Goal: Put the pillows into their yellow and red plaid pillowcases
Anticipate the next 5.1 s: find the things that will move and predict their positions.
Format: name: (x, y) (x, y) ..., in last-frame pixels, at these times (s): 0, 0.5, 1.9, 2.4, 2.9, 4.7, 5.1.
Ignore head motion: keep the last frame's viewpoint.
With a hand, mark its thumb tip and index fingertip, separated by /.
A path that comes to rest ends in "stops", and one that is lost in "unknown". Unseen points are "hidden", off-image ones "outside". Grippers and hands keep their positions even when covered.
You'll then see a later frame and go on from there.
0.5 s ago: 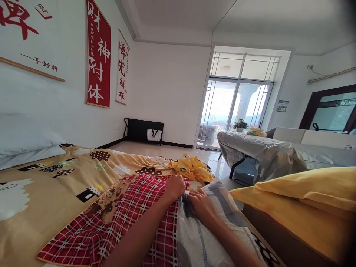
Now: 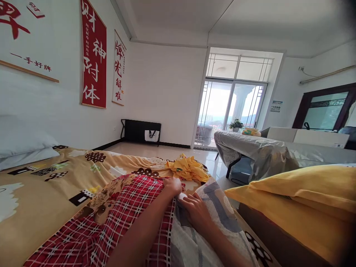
white pillow with pink and grey pattern: (200, 226) (205, 220) (199, 210) (197, 218) (200, 226) hidden (198, 214)
red plaid pillowcase: (120, 219) hidden (129, 221) (133, 224) (127, 221) (133, 221) (132, 219)
right hand: (183, 205)/(178, 207) (181, 209)/(177, 211) (181, 234)/(182, 238) (194, 232)/(186, 218) (186, 198)/(185, 192) unknown

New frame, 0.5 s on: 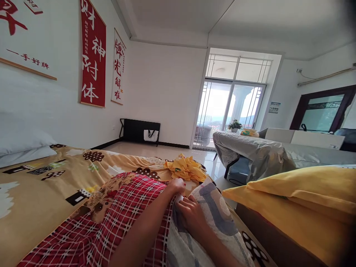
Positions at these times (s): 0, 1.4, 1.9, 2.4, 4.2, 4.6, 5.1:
white pillow with pink and grey pattern: (203, 221) (197, 211) (195, 219) (198, 226) hidden (196, 215) (192, 226)
right hand: (179, 210)/(175, 212) (179, 235)/(179, 239) (191, 233)/(183, 218) (184, 198)/(183, 192) unknown

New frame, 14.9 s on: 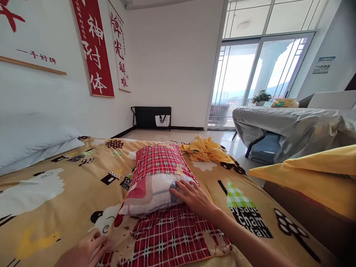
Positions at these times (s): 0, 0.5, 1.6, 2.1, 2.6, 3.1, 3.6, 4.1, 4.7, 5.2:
white pillow with pink and grey pattern: (156, 191) (163, 187) (158, 164) (148, 173) (152, 176) (156, 177) (158, 170) stops
red plaid pillowcase: hidden (165, 199) (163, 183) (161, 188) (159, 190) (159, 193) (159, 191) (161, 194) stops
right hand: (186, 194)/(171, 188) (196, 198)/(189, 182) (175, 170)/(171, 167) (177, 170)/(171, 164) (175, 174)/(172, 163) (178, 179)/(180, 170) (178, 175)/(180, 173) (173, 187)/(168, 172) (172, 190)/(161, 181) (163, 197)/(166, 195)

